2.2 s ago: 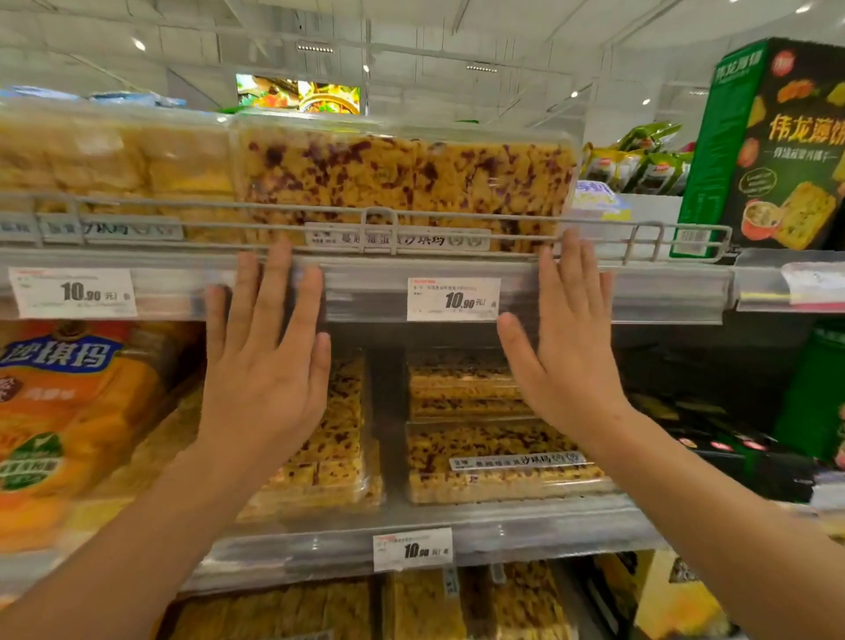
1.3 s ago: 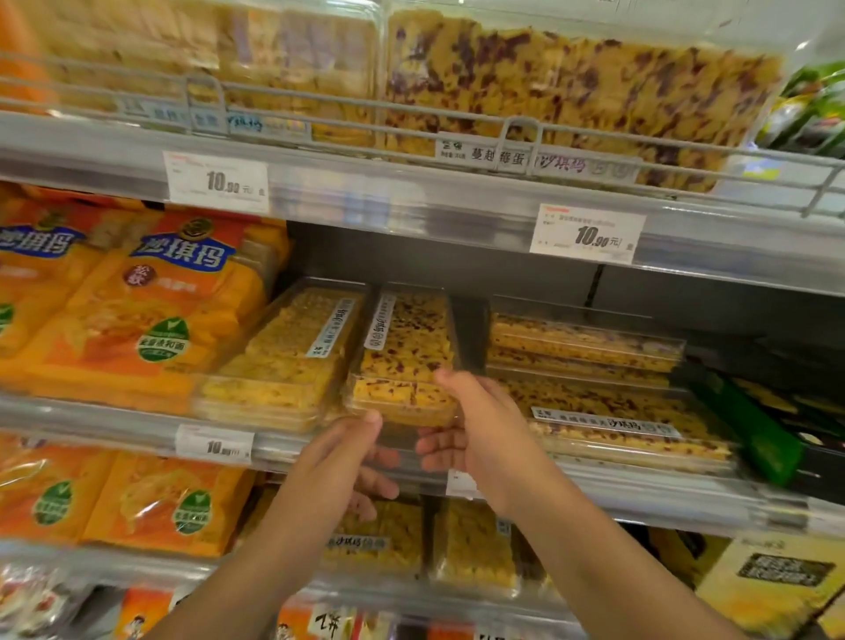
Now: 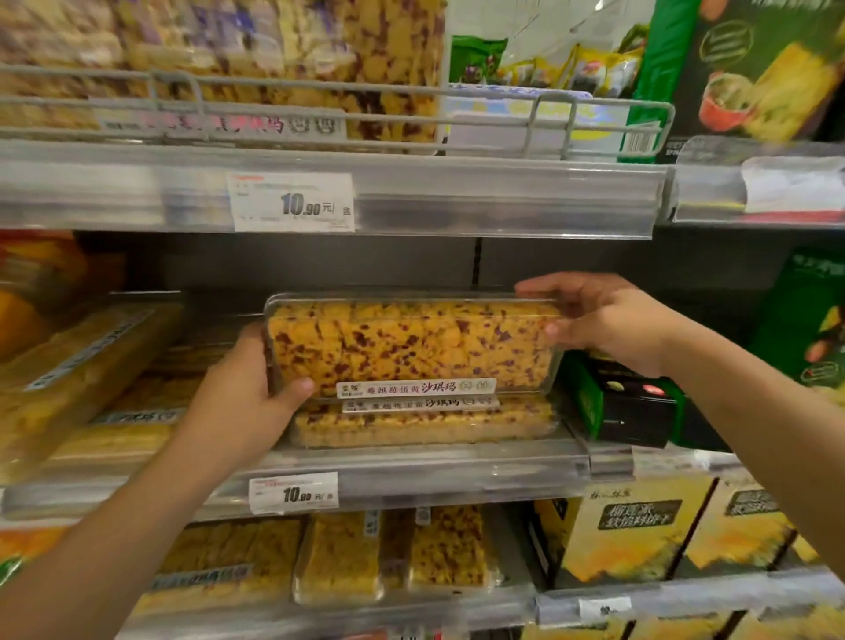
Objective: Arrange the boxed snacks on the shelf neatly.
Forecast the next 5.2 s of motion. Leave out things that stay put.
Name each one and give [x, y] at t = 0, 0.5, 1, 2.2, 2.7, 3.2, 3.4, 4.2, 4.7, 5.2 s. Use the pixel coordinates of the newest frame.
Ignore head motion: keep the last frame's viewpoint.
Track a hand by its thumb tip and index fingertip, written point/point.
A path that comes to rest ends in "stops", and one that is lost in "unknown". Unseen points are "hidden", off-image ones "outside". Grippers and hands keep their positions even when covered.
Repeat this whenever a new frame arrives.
clear box of almond sachima: [79, 376] [79, 376] [79, 376] [79, 376] [76, 371] [152, 343] [187, 344] [152, 357] [133, 357] [127, 351]
left hand: [316, 381]/[285, 335] [310, 394]/[261, 304] [301, 381]/[282, 335] [49, 490]/[78, 486] outside outside outside outside outside outside/[9, 483]
right hand: [544, 337]/[518, 297] [547, 364]/[521, 287] [546, 358]/[527, 299] [79, 459]/[47, 380] outside [139, 325]/[114, 226] [189, 326]/[186, 264] [187, 350]/[163, 291] [186, 352]/[161, 290] [162, 481]/[145, 450]

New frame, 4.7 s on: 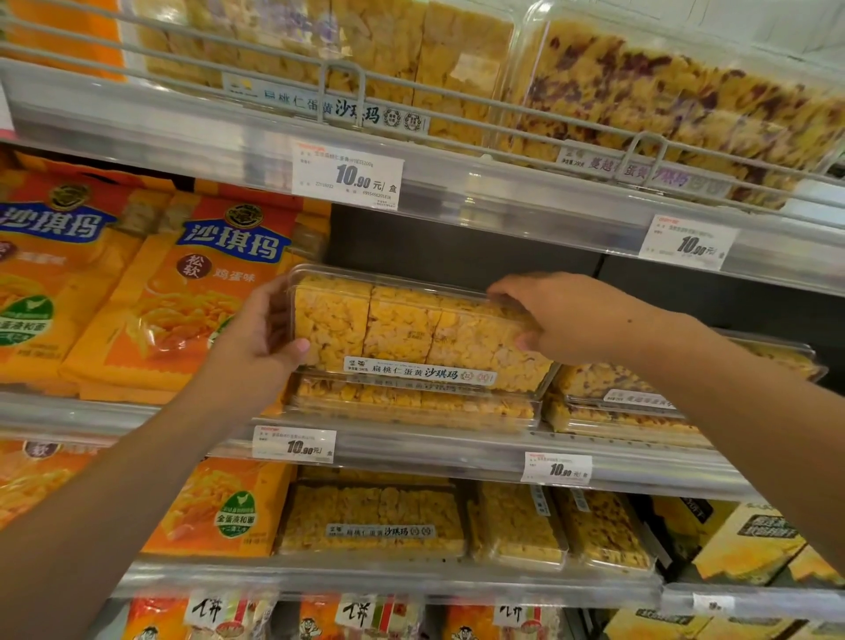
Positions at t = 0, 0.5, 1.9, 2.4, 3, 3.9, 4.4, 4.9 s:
clear box of almond sachima: [519, 524] [519, 524] [525, 523] [493, 529] [390, 493] [377, 495] [376, 496] [369, 501]
left hand: [304, 345]/[302, 273] [352, 478]/[376, 427] [520, 530]/[498, 537] [473, 560]/[466, 566] [306, 490]/[315, 471] [288, 511]/[291, 472] [296, 581]/[272, 533] [458, 616]/[469, 583]
right hand: [510, 340]/[483, 284] [539, 444]/[512, 417] [549, 536]/[529, 554] [495, 581]/[474, 598] [472, 509]/[487, 478] [466, 520]/[465, 490] [467, 531]/[464, 504] [562, 611]/[570, 581]

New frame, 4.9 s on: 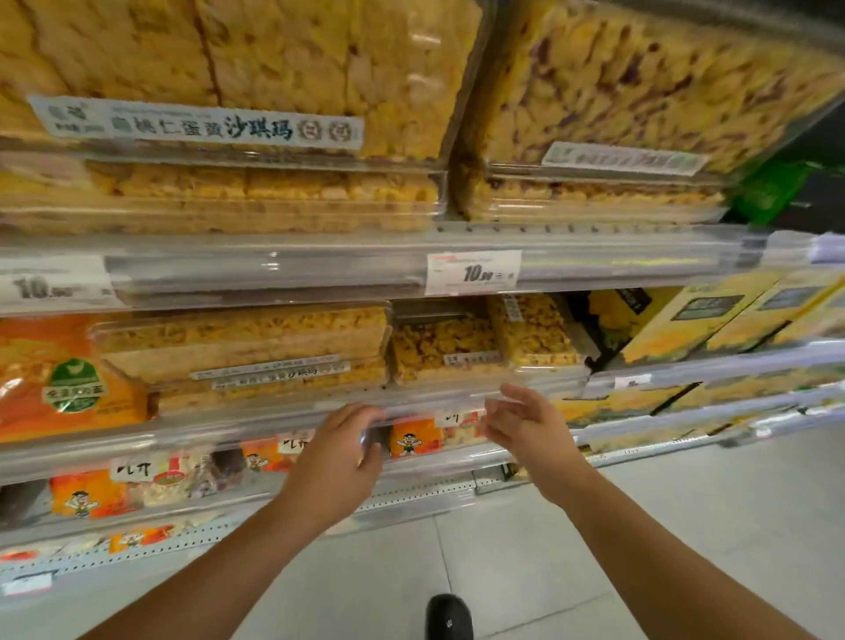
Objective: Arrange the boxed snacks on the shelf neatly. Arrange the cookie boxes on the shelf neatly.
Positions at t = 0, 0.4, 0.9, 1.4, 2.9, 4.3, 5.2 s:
clear box of cranberry sachima: [535, 334] [535, 334] [537, 338] [532, 345] [491, 332] [413, 333] [413, 333]
left hand: [376, 442]/[388, 410] [517, 406]/[503, 355] [550, 410]/[538, 354] [545, 407]/[531, 347] [401, 340]/[413, 296] [620, 331]/[670, 262] [700, 294]/[718, 232]
right hand: [487, 418]/[497, 389] [580, 343]/[567, 351] [572, 361]/[562, 359] [591, 351]/[589, 354] [583, 334]/[582, 309] [792, 344]/[817, 291] [819, 250]/outside

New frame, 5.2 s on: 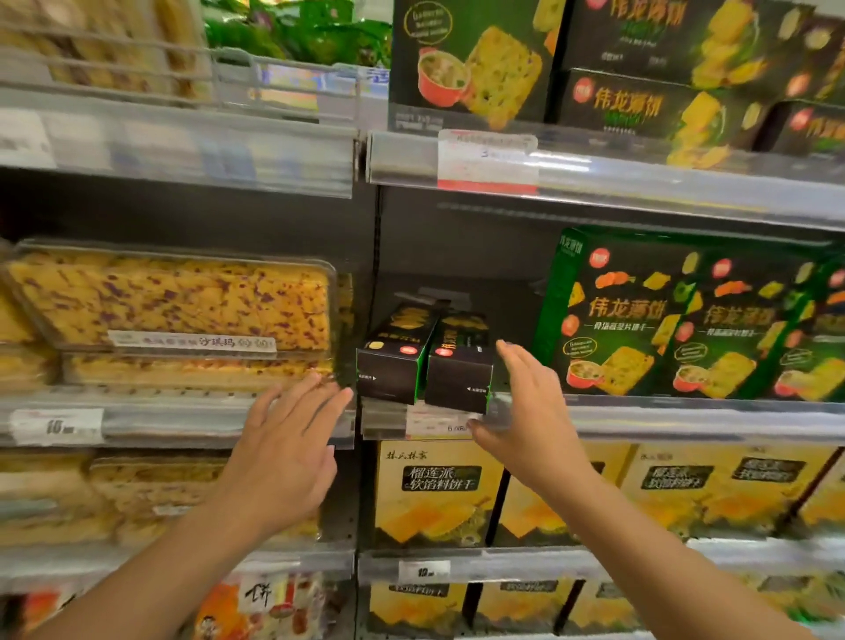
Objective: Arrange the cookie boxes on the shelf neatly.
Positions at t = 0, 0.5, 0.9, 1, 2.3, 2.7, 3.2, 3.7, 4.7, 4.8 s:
slim black cracker box: [461, 356] [495, 350] [534, 165] [491, 82] outside outside stops
slim black cracker box: [396, 350] [396, 350] [396, 350] [396, 350] [396, 350] [396, 350] [399, 342] [409, 279] outside outside
left hand: [327, 458]/[339, 398] [343, 427]/[355, 372] [482, 260]/[445, 88] [470, 169]/[440, 2] [217, 146]/[193, 63] [326, 399]/[351, 334] [380, 408]/[399, 350] [401, 328]/[375, 224] [214, 104]/[164, 28] [214, 104]/[167, 32]
right hand: [464, 419]/[497, 340] [500, 399]/[513, 321] [567, 119]/[585, 19] outside outside [379, 291]/[345, 237] [400, 415]/[394, 348] [420, 233]/[440, 162] outside outside

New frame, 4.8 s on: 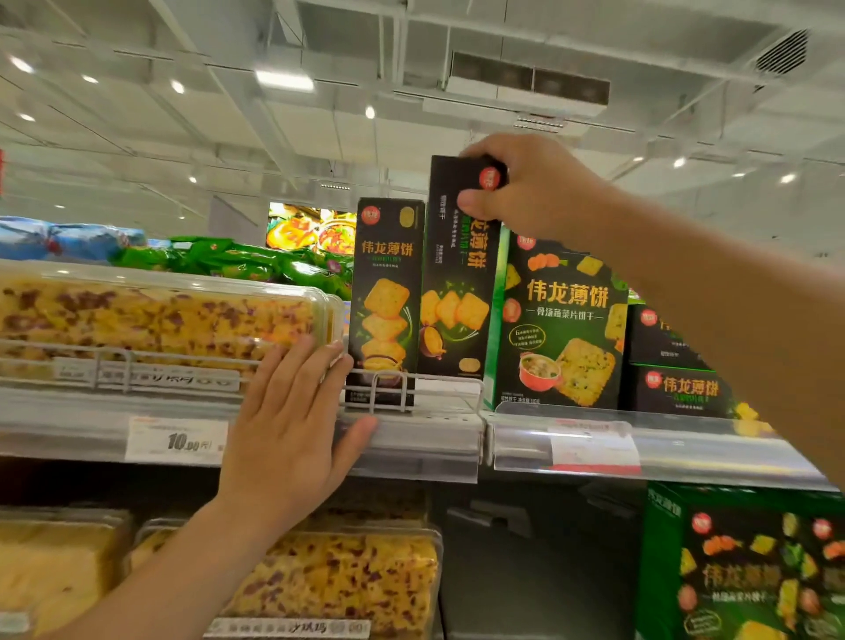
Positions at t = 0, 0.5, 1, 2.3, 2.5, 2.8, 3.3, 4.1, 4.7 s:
slim black cracker box: [459, 267] [453, 305] [460, 300] stops
large green and black cracker box: [560, 323] [560, 323] [559, 319] [781, 437] [685, 559] [585, 588] [592, 584] [610, 590] [604, 570]
left hand: [370, 409]/[338, 354] [364, 410]/[334, 354] [367, 412]/[351, 356] [510, 445]/[499, 402] [505, 444]/[497, 398] [509, 438]/[501, 391] [506, 434]/[498, 387] [504, 438]/[501, 390] [449, 455]/[468, 414]
right hand: [458, 193]/[458, 161] [448, 239]/[450, 212] [536, 273]/[546, 210] [793, 404]/[783, 228] [731, 577]/[720, 403] [618, 619]/[616, 500] [593, 551]/[573, 460] [599, 563]/[575, 466] [460, 318]/[484, 288]

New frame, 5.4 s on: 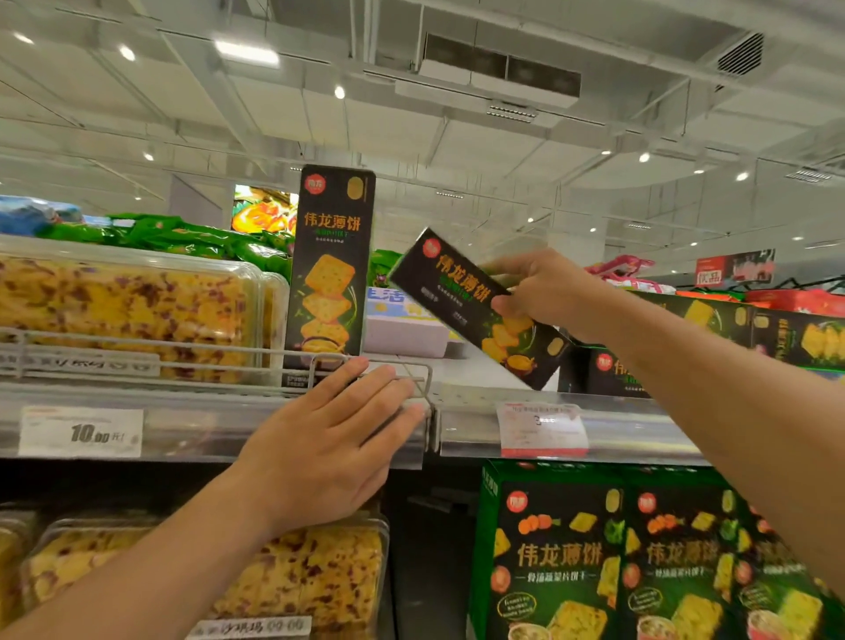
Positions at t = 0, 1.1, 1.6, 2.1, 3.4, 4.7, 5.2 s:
slim black cracker box: [329, 274] [329, 274] [327, 274] [406, 176] [481, 300] hidden hidden
slim black cracker box: [478, 309] [474, 368] [474, 368] [474, 368] [474, 368] hidden hidden
left hand: [389, 441]/[412, 395] [395, 437]/[414, 396] [393, 444]/[415, 398] [392, 445]/[414, 399] [388, 443]/[412, 401] outside outside
right hand: [488, 303]/[467, 273] [438, 317]/[426, 279] [320, 303]/[347, 266] [432, 212]/[403, 151] [566, 343]/[525, 261] outside outside

